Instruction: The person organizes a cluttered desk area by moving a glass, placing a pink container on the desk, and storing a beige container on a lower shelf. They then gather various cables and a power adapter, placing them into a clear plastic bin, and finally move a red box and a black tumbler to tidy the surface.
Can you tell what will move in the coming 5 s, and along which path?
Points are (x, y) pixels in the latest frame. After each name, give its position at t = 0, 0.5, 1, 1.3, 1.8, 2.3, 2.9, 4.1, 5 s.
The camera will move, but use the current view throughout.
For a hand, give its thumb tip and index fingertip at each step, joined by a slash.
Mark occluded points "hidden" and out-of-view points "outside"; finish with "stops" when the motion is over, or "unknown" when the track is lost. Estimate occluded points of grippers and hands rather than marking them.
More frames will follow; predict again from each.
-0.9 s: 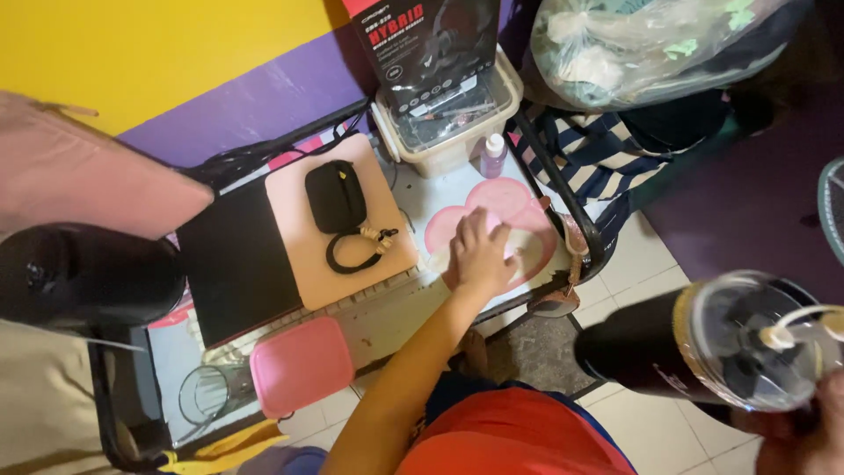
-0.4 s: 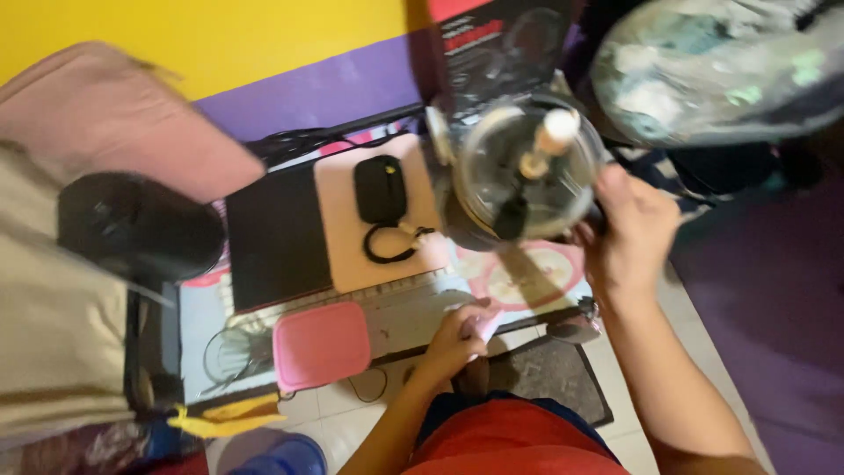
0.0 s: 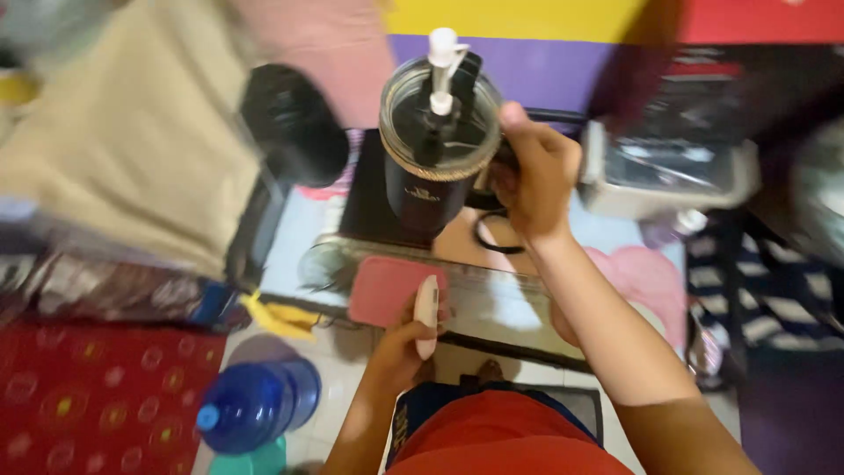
black tumbler with straw and handle: (435, 152) (358, 137) (373, 125) stops
pink computer mouse: (426, 317) (367, 297) (364, 244) (396, 272) (494, 318) (565, 327) (636, 383) (551, 317) (587, 321)
pink bunny mouse pad: (633, 293) (633, 293) (633, 293) (633, 293) (606, 296) (789, 454) outside (633, 293) (623, 279)
left hand: (430, 332)/(433, 285) (361, 296)/(343, 263) (353, 234)/(349, 219) (396, 262)/(400, 248) (522, 328)/(516, 290) (625, 360)/(606, 317) (712, 436)/(694, 380) (590, 351)/(585, 302) (594, 338)/(609, 302)
right hand: (519, 111)/(504, 155) (381, 97)/(396, 146) (492, 159)/(498, 157) (663, 311)/(694, 308) (647, 323)/(689, 321) outside outside (679, 305)/(685, 299) (684, 296)/(700, 282)

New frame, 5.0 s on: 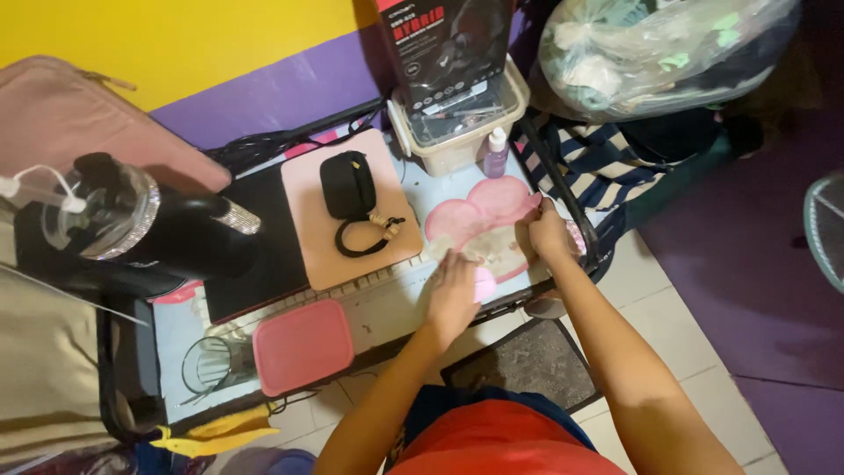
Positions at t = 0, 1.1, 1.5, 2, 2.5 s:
pink computer mouse: (477, 281) (466, 238) (479, 233) (484, 240) (484, 240)
small purple spray bottle: (494, 153) (494, 153) (494, 153) (508, 160) (482, 171)
left hand: (476, 299)/(469, 262) (490, 256)/(451, 222) (484, 256)/(476, 227) (476, 269)/(463, 236) (456, 302)/(444, 268)
right hand: (533, 218)/(540, 200) (494, 213)/(501, 197) (489, 226)/(494, 205) (491, 163)/(514, 142) (457, 178)/(480, 160)

